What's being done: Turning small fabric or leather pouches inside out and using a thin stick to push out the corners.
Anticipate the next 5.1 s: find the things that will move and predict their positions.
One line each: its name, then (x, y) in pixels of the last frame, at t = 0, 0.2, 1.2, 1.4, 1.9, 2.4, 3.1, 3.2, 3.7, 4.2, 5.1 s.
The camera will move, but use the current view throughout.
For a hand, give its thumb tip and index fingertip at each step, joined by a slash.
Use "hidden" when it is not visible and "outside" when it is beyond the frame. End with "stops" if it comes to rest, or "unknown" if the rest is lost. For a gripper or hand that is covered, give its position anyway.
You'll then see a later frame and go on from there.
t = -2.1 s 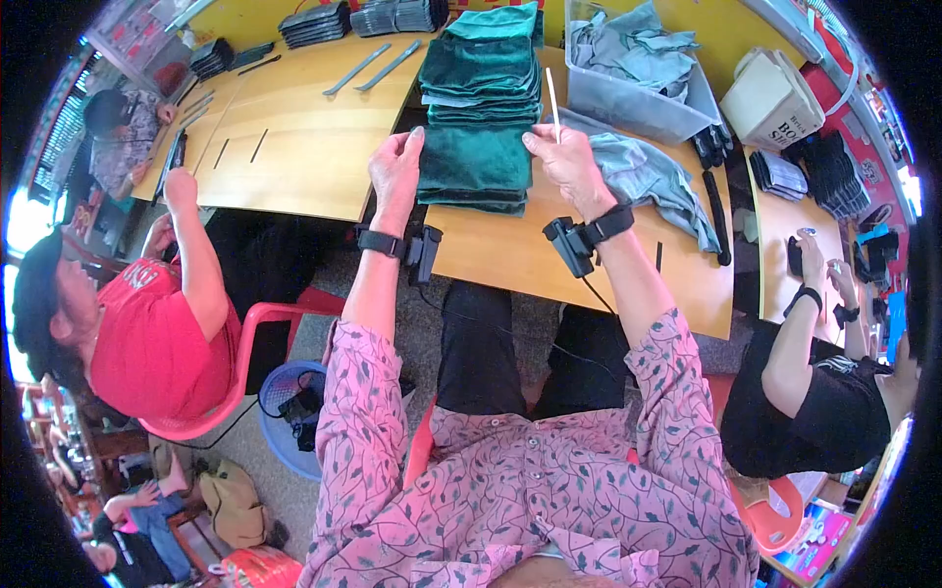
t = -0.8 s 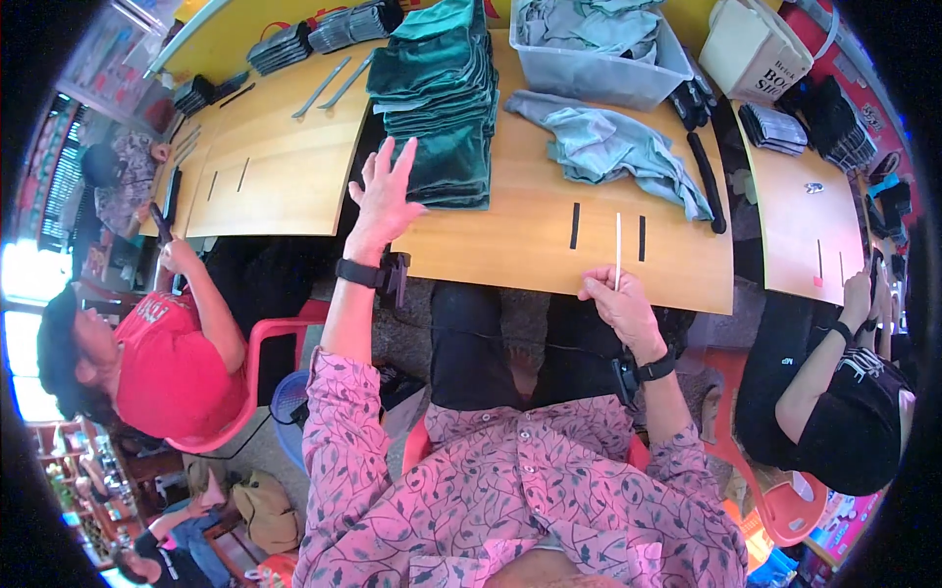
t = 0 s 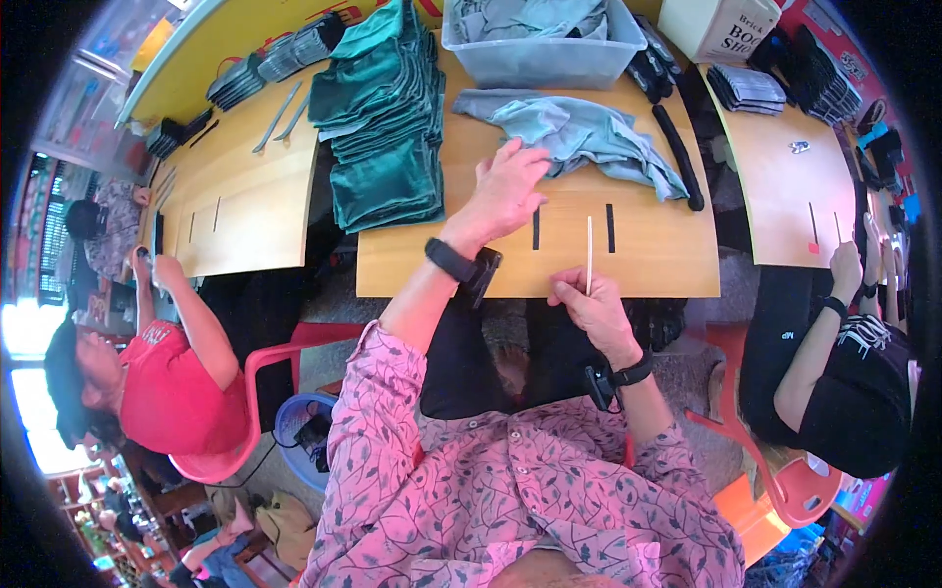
thin wooden stick: (589, 254) (590, 255) (572, 257) (572, 256) (548, 279) (535, 267) (506, 287) (506, 296) (486, 314) (466, 322) (494, 214)
green velvet pouch with pale blue reverse side: (536, 126) (520, 137) (495, 292) (496, 290) (504, 277) (495, 286) (487, 277) (487, 279) (484, 283) (469, 286) (465, 311)
left hand: (539, 200)/(547, 176) (522, 182)/(521, 164) (472, 265)/(453, 229) (468, 263)/(455, 244) (504, 303)/(496, 302) (489, 301)/(489, 306) (489, 305)/(475, 309) (487, 304)/(475, 305) (472, 303)/(473, 295) (477, 301)/(469, 289) (450, 300)/(449, 282)
right hand: (558, 282)/(554, 282) (559, 284)/(554, 284) (532, 288)/(526, 284) (531, 287)/(523, 281) (510, 301)/(506, 293) (504, 300)/(501, 294) (492, 306)/(494, 302) (493, 308)/(495, 305) (479, 321)/(481, 316) (470, 322)/(472, 318) (509, 242)/(508, 214)

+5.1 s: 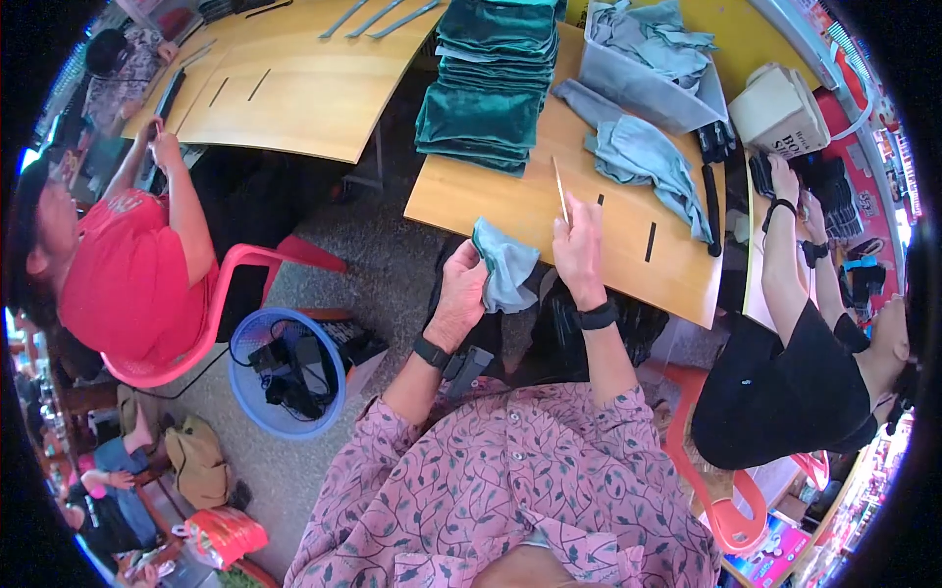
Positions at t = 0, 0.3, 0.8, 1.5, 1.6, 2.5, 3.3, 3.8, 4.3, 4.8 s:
thin wooden stick: (561, 191) (531, 203) stops
green velvet pouch with pale blue reverse side: (505, 268) (508, 262) (509, 260) (495, 274) (497, 272) (510, 274) (536, 284) (544, 307) (547, 323) (529, 294)
left hand: (497, 252)/(499, 236) (500, 256)/(502, 238) (507, 273)/(508, 248) (511, 267)/(511, 254) (512, 267)/(513, 255) (506, 271)/(507, 264) (544, 297)/(551, 284) (546, 321)/(546, 323) (548, 324)/(563, 358) (562, 324)/(555, 328)
right hand: (562, 221)/(570, 197) (566, 222)/(569, 200) (511, 282)/(519, 278) (500, 304)/(507, 298) (501, 301)/(511, 293) (535, 282)/(545, 278) (567, 259)/(572, 261) (546, 253)/(553, 257) (529, 263)/(537, 262) (573, 282)/(562, 281)

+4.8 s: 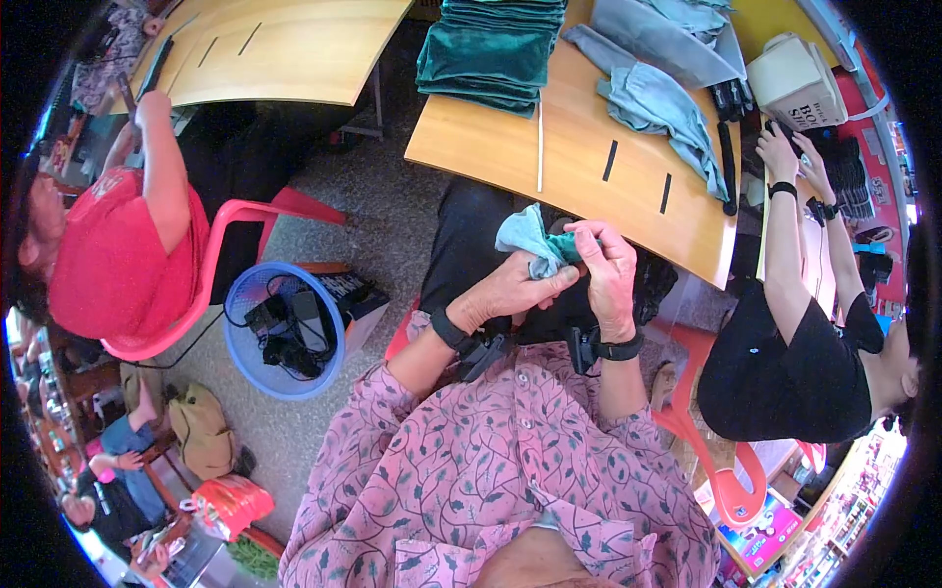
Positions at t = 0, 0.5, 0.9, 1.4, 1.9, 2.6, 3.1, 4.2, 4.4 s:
green velvet pouch with pale blue reverse side: (537, 241) (533, 237) (528, 230) (530, 233) (545, 247) (590, 234) (561, 233) (561, 237) (554, 246)
left hand: (573, 273)/(565, 278) (572, 291)/(568, 274) (569, 280)/(564, 271) (567, 284)/(557, 274) (570, 289)/(572, 282) (540, 239)/(551, 245) (544, 238)/(536, 227) (539, 240)/(526, 236) (534, 246)/(523, 242)
right hand: (585, 229)/(573, 228) (580, 237)/(577, 241) (573, 237)/(562, 241) (582, 235)/(576, 246) (592, 230)/(592, 239) (623, 224)/(622, 229) (576, 249)/(578, 242) (596, 246)/(600, 241) (577, 253)/(582, 249)

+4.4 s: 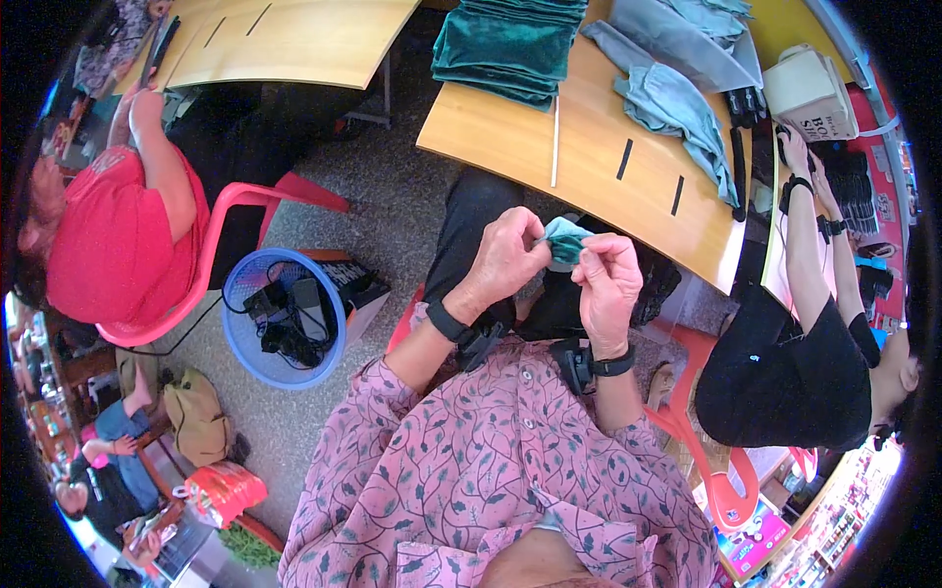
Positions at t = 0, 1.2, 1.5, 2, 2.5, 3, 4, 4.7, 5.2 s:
green velvet pouch with pale blue reverse side: (565, 243) (556, 228) (554, 223) (560, 213) (534, 234) (549, 260) (535, 227) (544, 224) (552, 233)
left hand: (545, 241)/(533, 236) (537, 238)/(536, 228) (536, 233)/(533, 227) (537, 238)/(555, 217) (511, 213)/(519, 201) (541, 250)/(532, 242) (527, 223)/(525, 211) (535, 225)/(533, 211) (520, 233)/(531, 216)
right hand: (589, 250)/(595, 247) (554, 249)/(563, 240) (559, 252)/(562, 241) (560, 249)/(555, 239) (544, 276)/(540, 270) (558, 261)/(559, 254) (541, 245)/(549, 243) (556, 235)/(564, 226) (543, 257)/(549, 253)

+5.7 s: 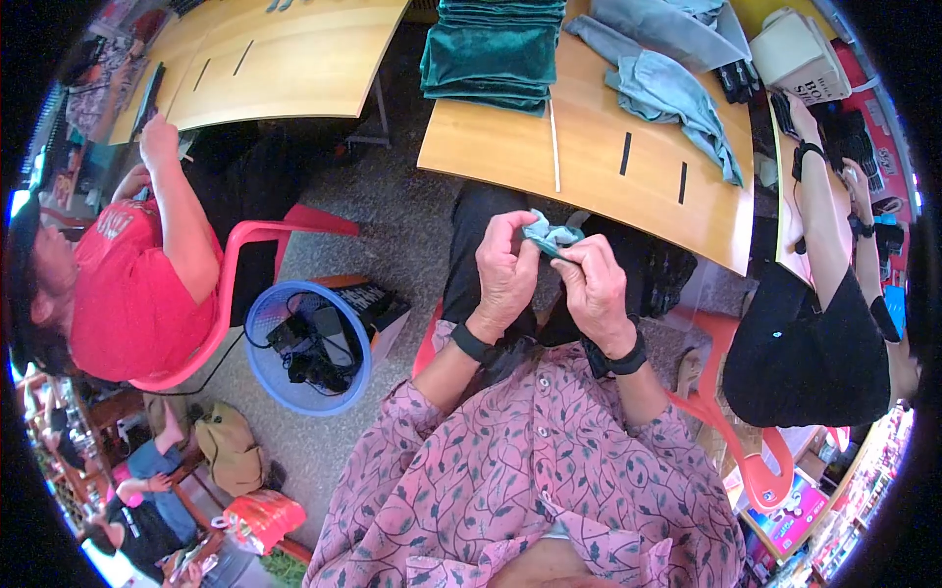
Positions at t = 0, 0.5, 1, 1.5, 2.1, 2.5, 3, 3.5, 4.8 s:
green velvet pouch with pale blue reverse side: (551, 237) (570, 245) (571, 228) (575, 232) (565, 242) (566, 257) (562, 253) (556, 247) (553, 245)
left hand: (531, 233)/(529, 218) (571, 274)/(572, 275) (559, 251)/(554, 250) (552, 246)/(552, 232) (550, 252)/(561, 246) (564, 277)/(569, 289) (541, 227)/(560, 238) (525, 226)/(537, 231) (531, 232)/(535, 236)
right hand: (561, 258)/(569, 253) (582, 232)/(586, 226) (579, 248)/(582, 242) (582, 248)/(584, 243) (580, 238)/(584, 232) (573, 242)/(573, 235) (578, 235)/(571, 236) (569, 239)/(567, 243) (562, 255)/(571, 260)

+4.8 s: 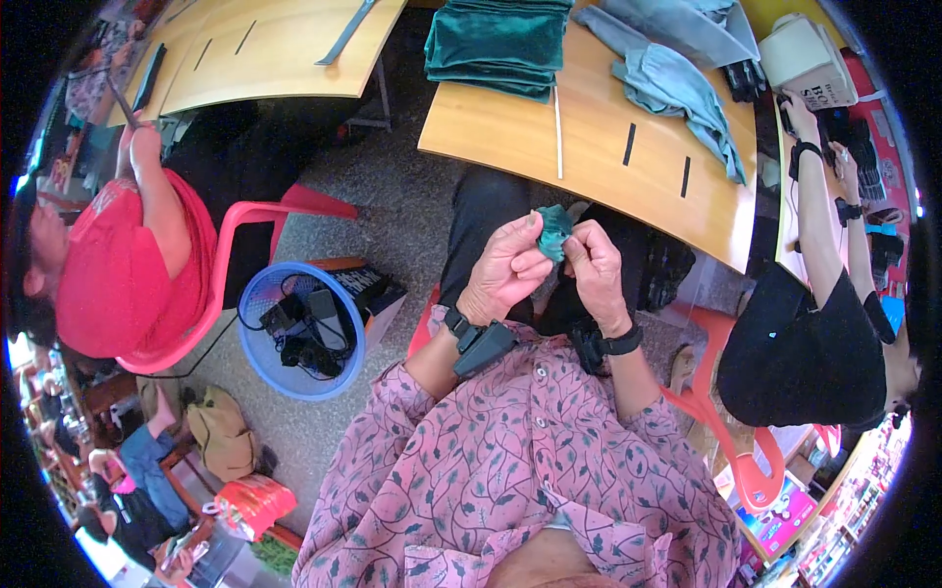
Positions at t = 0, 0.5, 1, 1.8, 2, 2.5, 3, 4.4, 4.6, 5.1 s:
green velvet pouch with pale blue reverse side: (553, 232) (561, 225) (567, 232) (561, 234) (555, 236) (576, 245) (565, 240) (583, 216) (586, 237) (563, 251)
left hand: (533, 218)/(537, 222) (561, 238)/(562, 228) (560, 233)/(559, 226) (560, 241)/(561, 234) (547, 225)/(559, 219) (565, 246)/(575, 251) (559, 237)/(568, 237) (554, 234)/(552, 222) (567, 253)/(549, 245) (557, 239)/(560, 242)
right hand: (563, 243)/(571, 249) (579, 238)/(579, 228) (593, 225)/(588, 232) (589, 223)/(582, 220) (587, 223)/(578, 210) (585, 220)/(582, 221) (585, 217)/(588, 215) (606, 215)/(608, 218) (606, 208)/(605, 215) (579, 216)/(570, 212)

